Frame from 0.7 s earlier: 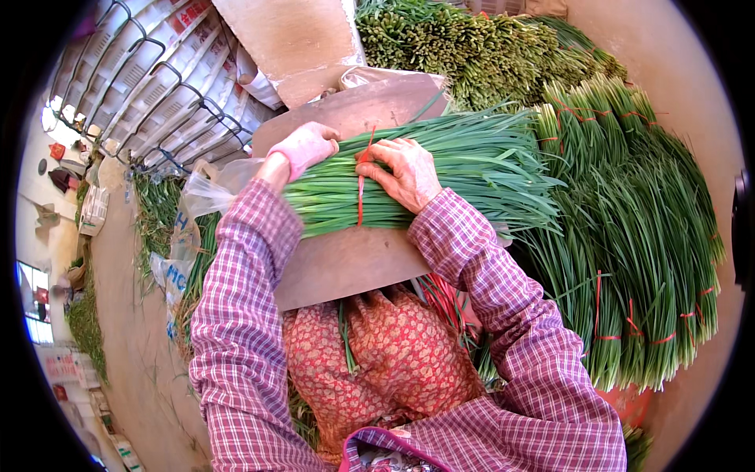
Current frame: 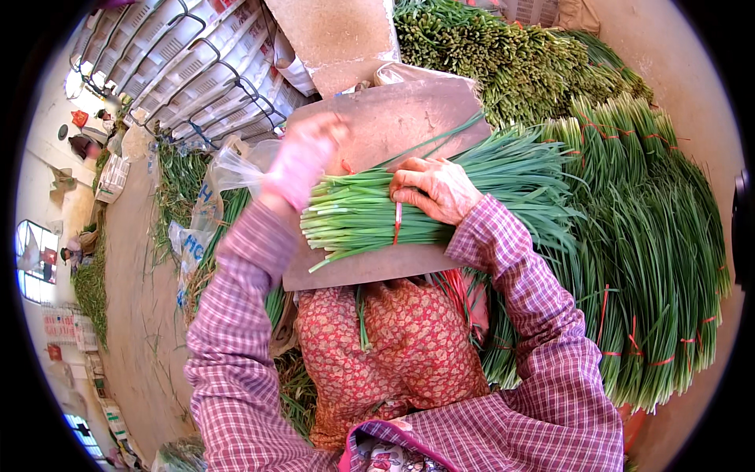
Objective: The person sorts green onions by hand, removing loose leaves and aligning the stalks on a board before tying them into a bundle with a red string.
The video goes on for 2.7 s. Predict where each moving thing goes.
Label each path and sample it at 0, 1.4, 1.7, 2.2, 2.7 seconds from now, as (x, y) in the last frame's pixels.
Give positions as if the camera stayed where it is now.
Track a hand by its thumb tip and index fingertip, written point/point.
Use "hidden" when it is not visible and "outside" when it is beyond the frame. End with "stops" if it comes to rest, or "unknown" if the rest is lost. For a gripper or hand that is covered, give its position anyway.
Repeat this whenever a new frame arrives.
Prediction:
bundle of green onions: (434, 198) (463, 232) (463, 231) (459, 229) (458, 234)
red string: (398, 217) (397, 228) (399, 234) (416, 245) (415, 247)
left hand: (353, 132)/(357, 126) (398, 218)/(386, 212) (401, 211)/(390, 206) stops
right hand: (402, 196)/(404, 189) (408, 285)/(413, 276) (405, 269)/(413, 263) (404, 230)/(416, 231) (402, 236)/(416, 237)

